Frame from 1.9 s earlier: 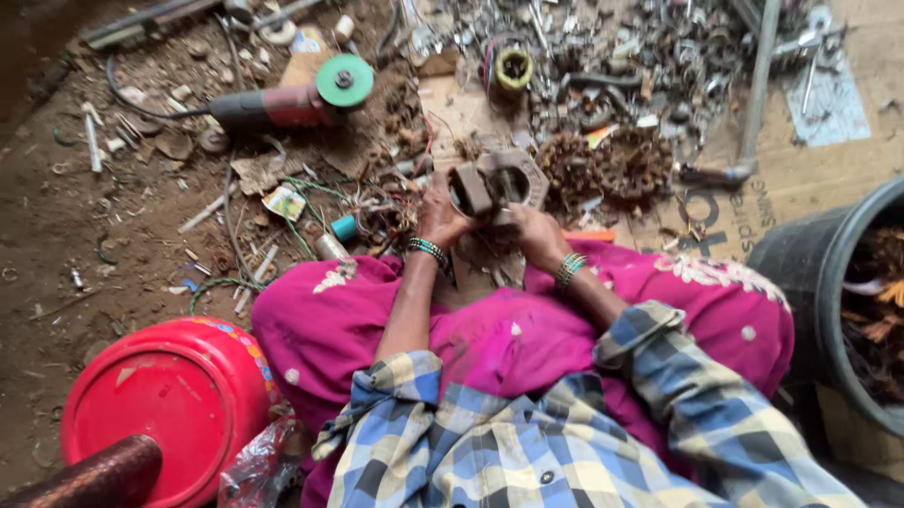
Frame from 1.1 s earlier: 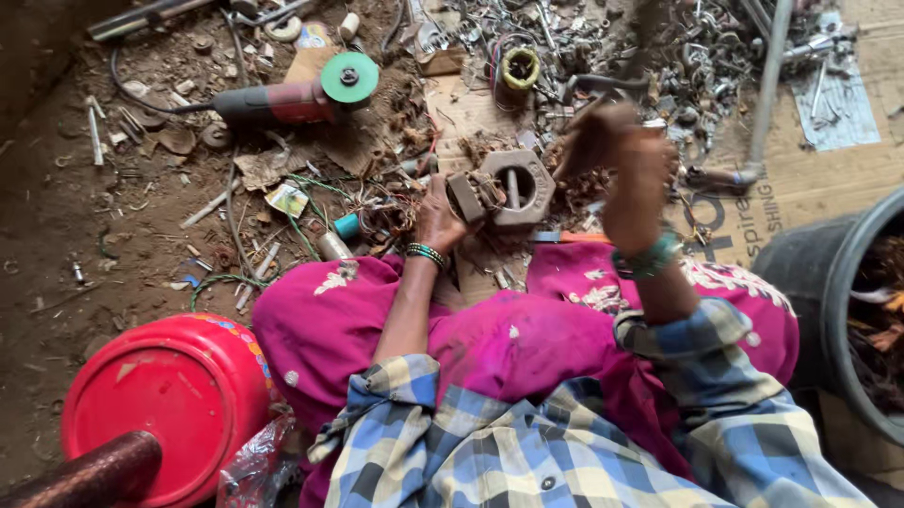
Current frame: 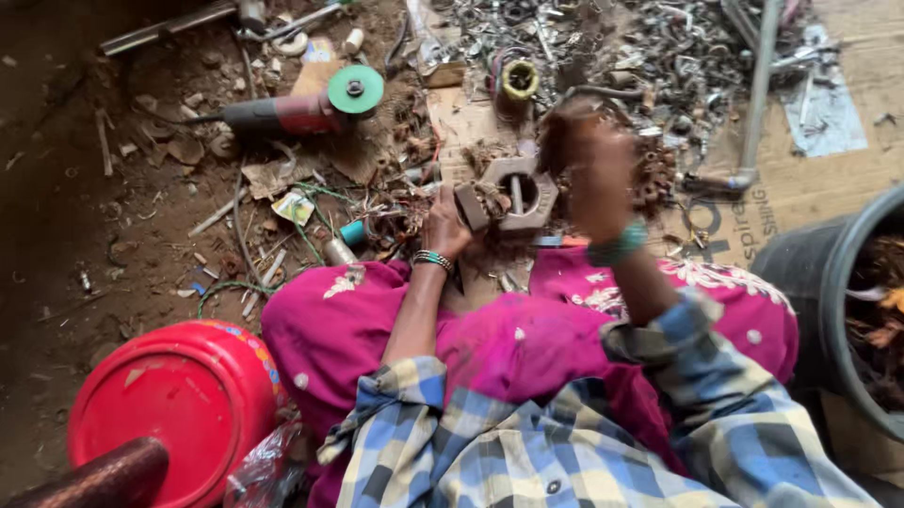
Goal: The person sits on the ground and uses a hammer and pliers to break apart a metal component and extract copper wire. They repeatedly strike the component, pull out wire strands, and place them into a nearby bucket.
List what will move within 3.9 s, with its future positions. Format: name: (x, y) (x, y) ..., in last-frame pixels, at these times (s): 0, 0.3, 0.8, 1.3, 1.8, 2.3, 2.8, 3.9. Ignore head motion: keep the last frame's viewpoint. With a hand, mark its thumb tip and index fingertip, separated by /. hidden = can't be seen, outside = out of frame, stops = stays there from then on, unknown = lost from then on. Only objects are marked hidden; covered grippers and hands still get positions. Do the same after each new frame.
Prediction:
square metal stator core: (470, 209) (468, 205) (472, 199) (469, 198) (472, 180) (471, 187) (471, 195) (486, 196)
dark steel pliers: (572, 106) (492, 187) (521, 196) (692, 154) (540, 193) (542, 198) (541, 196) (507, 192)
large tangled copper wire bundle: (494, 202) (491, 199) (496, 193) (494, 191) (509, 179) (498, 197) (497, 194) (513, 192)
left hand: (458, 218)/(446, 176) (467, 218)/(457, 181) (460, 217)/(455, 177) (457, 213)/(454, 175) (497, 196)/(473, 172) (493, 188)/(461, 160) (499, 219)/(474, 166) (494, 226)/(470, 166)
right hand: (560, 142)/(552, 135) (512, 207)/(511, 202) (530, 197)/(524, 205) (543, 184)/(532, 180) (556, 210)/(535, 245) (555, 207)/(534, 229) (555, 205)/(532, 233) (526, 217)/(505, 231)

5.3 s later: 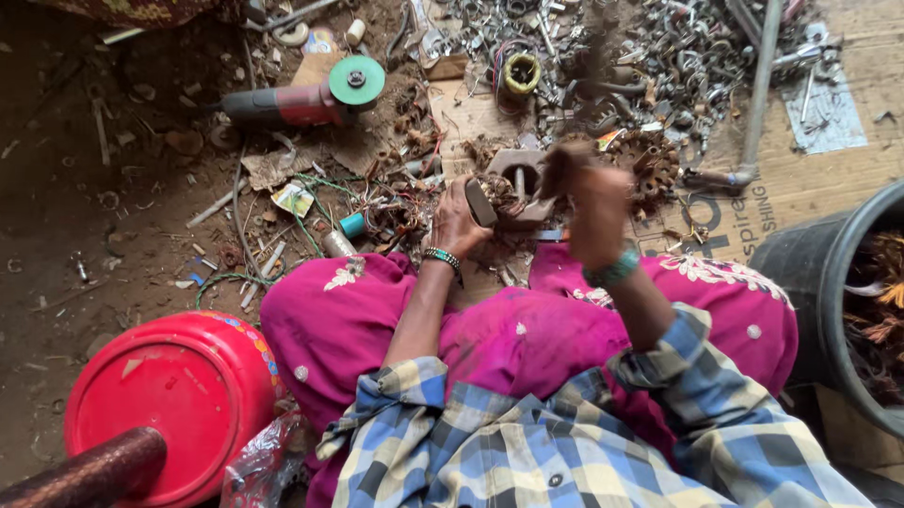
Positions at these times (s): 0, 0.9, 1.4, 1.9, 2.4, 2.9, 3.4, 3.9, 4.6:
square metal stator core: (480, 203) (485, 206) (487, 208) (484, 196) (478, 197) (476, 180) (492, 189) (492, 187) (504, 182)
dark steel pliers: (590, 99) (517, 185) (514, 186) (514, 181) (660, 161) (557, 176) (548, 200) (638, 163) (546, 165)
large tangled copper wire bundle: (501, 195) (508, 199) (511, 203) (506, 191) (504, 190) (518, 175) (522, 171) (529, 167) hidden
left hand: (490, 223)/(469, 171) (492, 227)/(463, 169) (494, 228)/(468, 170) (492, 229)/(461, 168) (489, 221)/(467, 169) (500, 197)/(468, 163) (502, 179)/(479, 172) (506, 181)/(478, 172) (521, 187)/(486, 164)
right hand: (587, 179)/(551, 182) (529, 197)/(529, 187) (539, 208)/(529, 197) (535, 219)/(529, 210) (585, 188)/(554, 187) (572, 201)/(553, 228) (558, 224)/(550, 231) (579, 194)/(554, 197) (560, 203)/(559, 198)

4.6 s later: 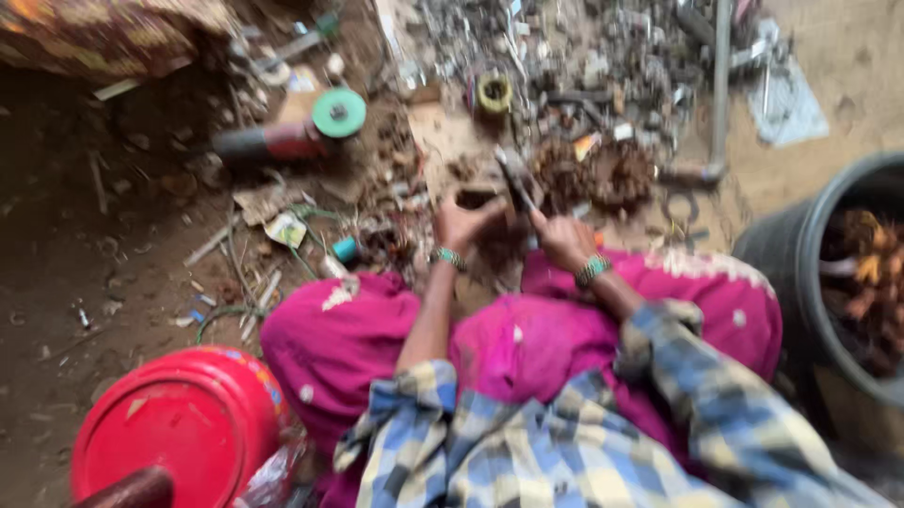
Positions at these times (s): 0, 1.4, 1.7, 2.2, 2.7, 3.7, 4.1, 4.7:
dark steel pliers: (517, 186) (515, 214) (515, 215) (508, 211) (509, 212) (525, 194) (527, 205) (537, 210)
left hand: (495, 208)/(461, 190) (495, 226)/(452, 186) (497, 222)/(476, 205) (482, 204)/(463, 174) (495, 234)/(464, 171) (491, 236)/(455, 183) (490, 228)/(452, 187) (493, 234)/(461, 190)
right hand: (535, 220)/(533, 216) (521, 260)/(509, 242) (513, 253)/(521, 248) (516, 246)/(505, 243) (515, 245)/(501, 241) (551, 218)/(517, 235) (541, 240)/(529, 213) (548, 226)/(535, 205)

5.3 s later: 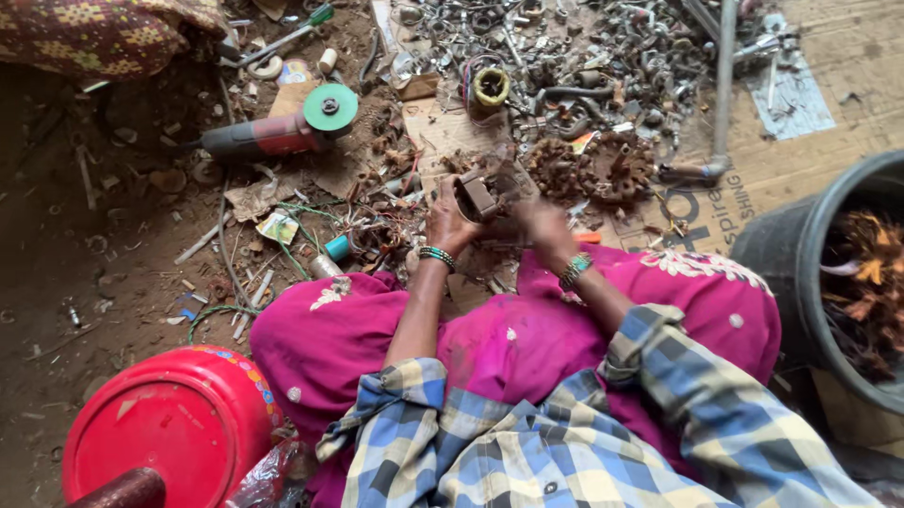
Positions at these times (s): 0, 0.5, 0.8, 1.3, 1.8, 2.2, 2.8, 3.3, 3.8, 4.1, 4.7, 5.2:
square metal stator core: (476, 198) (492, 207) (473, 207) (478, 216) (521, 246) (521, 242) (532, 248) (479, 242) stops
dark steel pliers: (517, 190) (603, 122) (589, 170) (570, 170) stops
large tangled copper wire bundle: (500, 183) (517, 194) (502, 186) (514, 194) (548, 204) (580, 195) (617, 172) (617, 163) (597, 190) (581, 203) (597, 190) (583, 199)
left hand: (496, 225)/(462, 181) (494, 237)/(467, 178) (495, 231)/(455, 186) (506, 238)/(470, 190) (533, 261)/(525, 216) (554, 264)/(512, 214) (564, 276)/(522, 228) (508, 263)/(464, 229) (531, 245)/(502, 205) (566, 229)/(564, 217) (467, 216)/(425, 191) (563, 237)/(568, 226)
right hand: (539, 216)/(531, 189) (608, 177)/(584, 187) (596, 192)/(626, 195) (546, 193)/(528, 206) (542, 201)/(540, 191) (574, 182)/(575, 180) (616, 173)/(613, 174) (643, 148)/(620, 152) (607, 169)/(594, 170) (596, 178)/(585, 180) (608, 171)/(596, 169) (595, 178)/(584, 180)

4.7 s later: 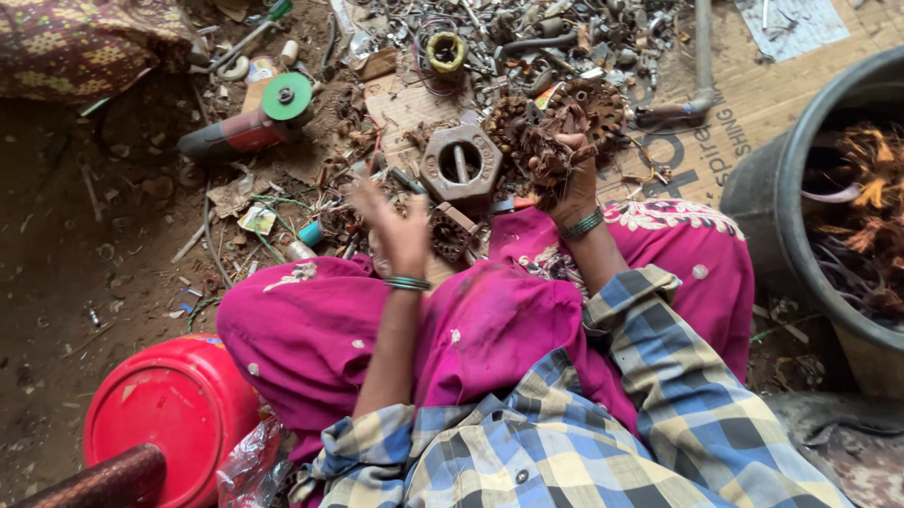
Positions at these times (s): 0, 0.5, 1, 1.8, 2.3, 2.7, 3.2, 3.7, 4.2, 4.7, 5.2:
large tangled copper wire bundle: (551, 154) (538, 164) (538, 164) (558, 133) (467, 194) (461, 192) (639, 149) outside outside (865, 180) (865, 180)
small copper wire clump with string: hidden hidden hidden hidden hidden hidden hidden hidden (887, 181) (760, 147) (516, 157)
left hand: (421, 196)/(376, 174) (512, 208)/(518, 196) (513, 211)/(513, 197) (387, 214)/(348, 215) (420, 183)/(442, 168) (413, 187)/(433, 162) (627, 124)/(620, 79) outside (899, 201)/(896, 142) (735, 143)/(754, 112) (496, 169)/(503, 151)
right hand: (560, 132)/(548, 131) (547, 141)/(535, 144) (547, 141)/(538, 144) (566, 134)/(553, 144) (505, 163)/(478, 162) (514, 151)/(455, 162) (695, 116)/(654, 106) outside outside outside (569, 132)/(538, 130)

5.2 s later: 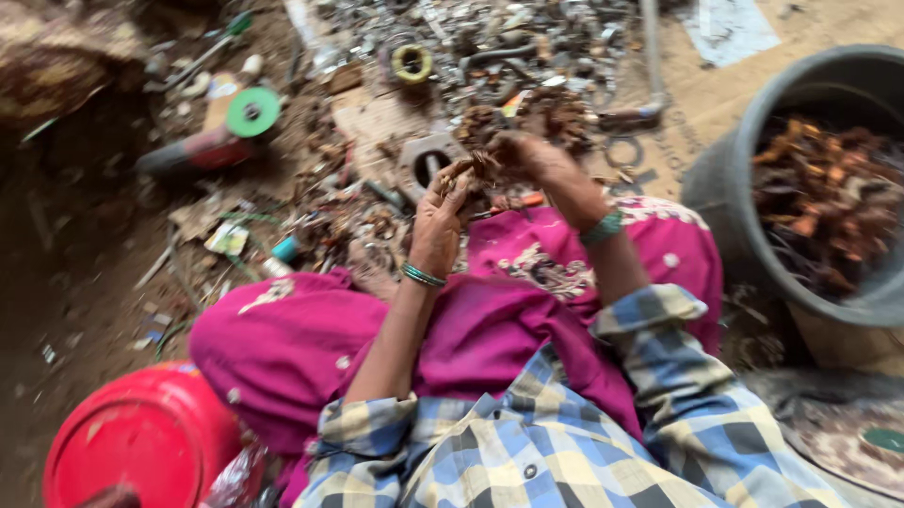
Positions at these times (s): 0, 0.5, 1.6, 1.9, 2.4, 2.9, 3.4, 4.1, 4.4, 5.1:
small copper wire clump with string: (480, 167) (463, 205) (491, 221) (462, 245) (458, 248) (467, 248) (518, 203) (472, 198) (452, 205) (457, 194)
left hand: (461, 179)/(468, 162) (441, 201)/(445, 193) (413, 195)/(415, 190) (441, 202)/(438, 195) (416, 198)/(417, 200) (341, 188)/(346, 192) (293, 199)/(299, 204) (485, 209)/(454, 179) (470, 207)/(455, 183) (463, 214)/(446, 181)
right hand: (527, 142)/(500, 142) (472, 174)/(460, 180) (474, 201)/(459, 180) (449, 225)/(442, 226) (445, 222)/(445, 237) (450, 222)/(450, 236) (508, 169)/(506, 184) (497, 166)/(479, 173) (507, 163)/(491, 166) (679, 76)/(703, 35)

